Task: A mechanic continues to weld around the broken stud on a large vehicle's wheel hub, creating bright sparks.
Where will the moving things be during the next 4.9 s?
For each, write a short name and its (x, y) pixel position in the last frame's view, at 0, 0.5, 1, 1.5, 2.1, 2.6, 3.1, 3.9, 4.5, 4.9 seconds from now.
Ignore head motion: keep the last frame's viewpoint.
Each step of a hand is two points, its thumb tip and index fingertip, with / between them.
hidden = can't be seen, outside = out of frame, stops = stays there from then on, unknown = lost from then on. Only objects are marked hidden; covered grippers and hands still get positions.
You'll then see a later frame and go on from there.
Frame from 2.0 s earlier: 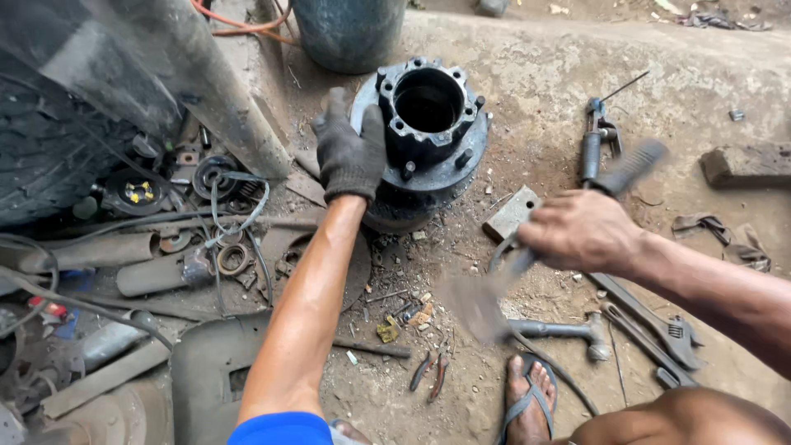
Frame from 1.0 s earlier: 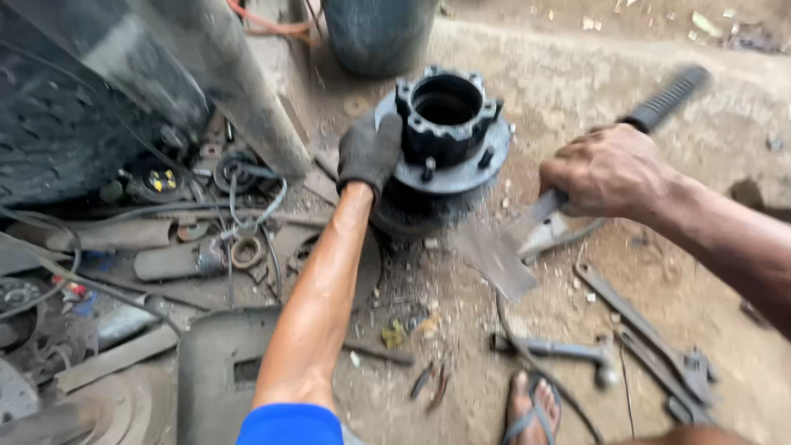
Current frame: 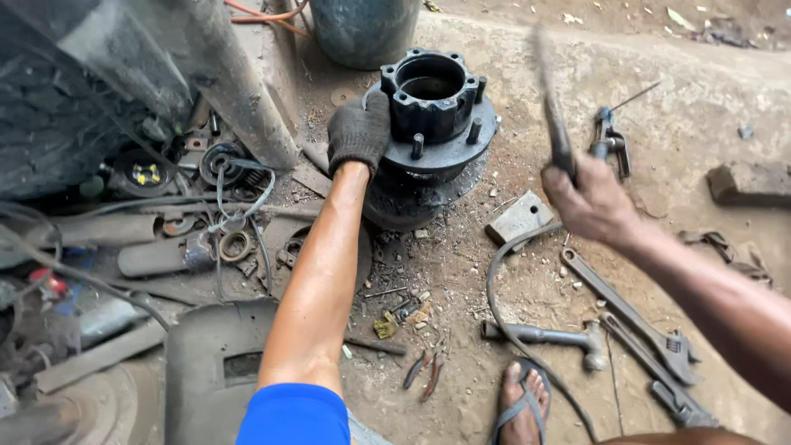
hatchet-shaped hammer with black grip: (559, 142) (560, 210) (520, 125) (540, 156) (536, 132) (543, 180) (533, 141) (522, 106) (522, 112) (534, 167)
left hand: (378, 96)/(368, 108) (379, 102)/(376, 112) (373, 106)/(377, 127) stops
right hand: (535, 177)/(550, 176) (530, 178)/(551, 176) (533, 108)/(562, 125) (533, 124)/(556, 142) (530, 116)/(549, 133) (527, 138)/(540, 149) (545, 117)/(561, 131) (536, 109)/(551, 126) (539, 105)/(557, 122) (523, 131)/(541, 140)

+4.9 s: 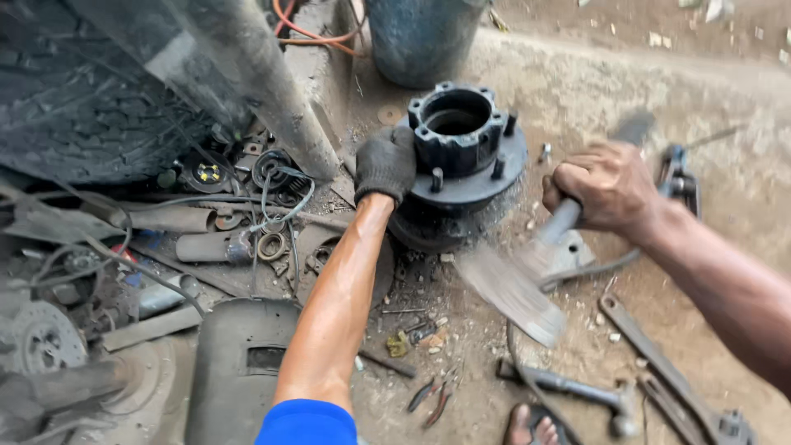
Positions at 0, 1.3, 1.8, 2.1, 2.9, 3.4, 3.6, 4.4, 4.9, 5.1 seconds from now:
hatchet-shaped hammer with black grip: (561, 222) (612, 444) (578, 434) (544, 438) hidden hidden hidden hidden hidden hidden
welding electrode holder with rod: (675, 179) (675, 179) (675, 179) (675, 179) outside outside outside (492, 203) (519, 209) (508, 201)
left hand: (406, 137)/(408, 155) (412, 133)/(409, 145) (413, 133)/(408, 142) (413, 131)/(409, 142) (356, 181)/(347, 157) (603, 299)/(547, 290) (590, 319)/(553, 296) (493, 281)/(459, 227) (475, 288)/(462, 195) (466, 281)/(464, 182)
right hand: (554, 184)/(573, 196) outside outside outside (658, 220)/(681, 218) (689, 240)/(690, 237) (702, 273)/(733, 251) (564, 333)/(588, 321) (545, 327)/(567, 298) (544, 327)/(567, 315)

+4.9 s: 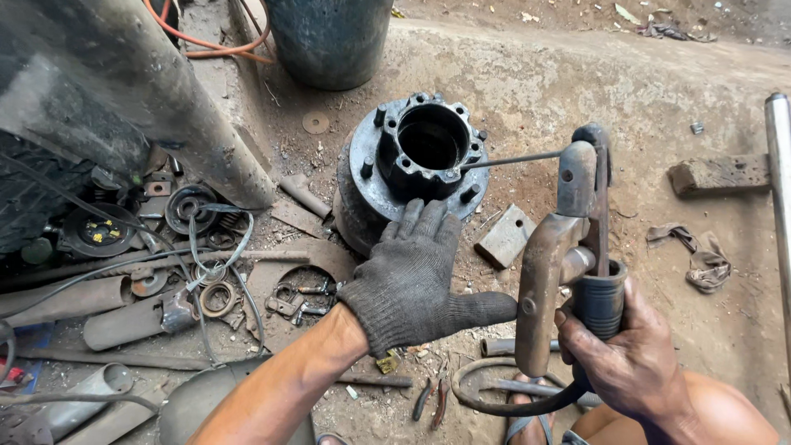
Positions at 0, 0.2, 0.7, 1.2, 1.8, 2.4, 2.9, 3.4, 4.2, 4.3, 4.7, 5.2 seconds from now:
welding electrode holder with rod: (586, 253) (563, 249) (555, 253) (544, 257) (543, 263) (539, 268) (533, 273) (534, 263) (539, 266) (536, 266) (531, 260) (526, 260)
left hand: (512, 318)/(454, 218) (508, 316)/(462, 207) (506, 318)/(470, 199) (504, 316)/(468, 205) (504, 317)/(467, 205) (506, 317)/(462, 206) (502, 314)/(456, 215) (500, 316)/(464, 213) (437, 274)/(458, 228) (496, 311)/(458, 216) (494, 316)/(451, 231) (494, 315)/(454, 222)
right hand: (563, 325)/(575, 293) (560, 325)/(576, 307) (562, 328)/(582, 320) (559, 324)/(584, 317) (559, 324)/(585, 318) (556, 323)/(583, 318) (560, 325)/(574, 309) (558, 327)/(570, 309) (567, 336)/(581, 288) (560, 327)/(577, 314) (555, 329)/(571, 317) (555, 327)/(565, 310)

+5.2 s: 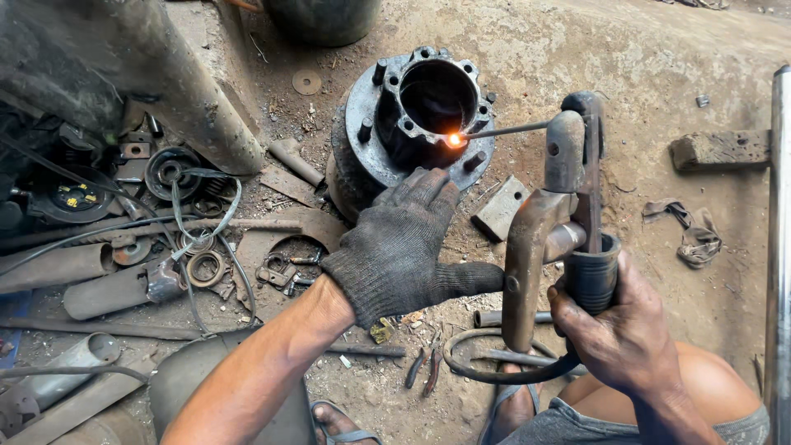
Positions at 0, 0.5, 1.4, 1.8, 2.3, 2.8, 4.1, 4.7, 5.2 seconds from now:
left hand: (502, 289)/(460, 190) (503, 289)/(457, 202) (505, 288)/(465, 190) (481, 250)/(423, 233) (498, 288)/(454, 192) (494, 287)/(451, 193) (502, 281)/(476, 168) (496, 285)/(451, 191) (498, 287)/(453, 196)
right hand: (559, 301)/(571, 284) (558, 300)/(573, 284) (557, 300)/(577, 289) (561, 309)/(584, 293) (557, 302)/(575, 289) (555, 299)/(568, 277) stops

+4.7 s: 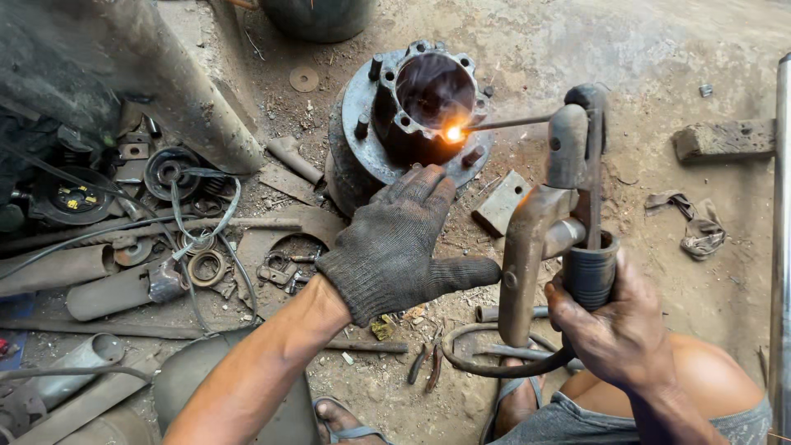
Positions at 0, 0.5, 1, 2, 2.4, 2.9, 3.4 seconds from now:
left hand: (495, 282)/(449, 187) (497, 283)/(451, 192) (495, 283)/(451, 192) (495, 284)/(451, 186) (492, 281)/(449, 188) (497, 284)/(451, 188) (498, 283)/(446, 207)
right hand: (555, 296)/(570, 278) (552, 294)/(566, 276) (553, 294)/(568, 279) (553, 294)/(568, 278) (553, 294)/(565, 269) (553, 295)/(557, 263) (553, 304)/(570, 281)

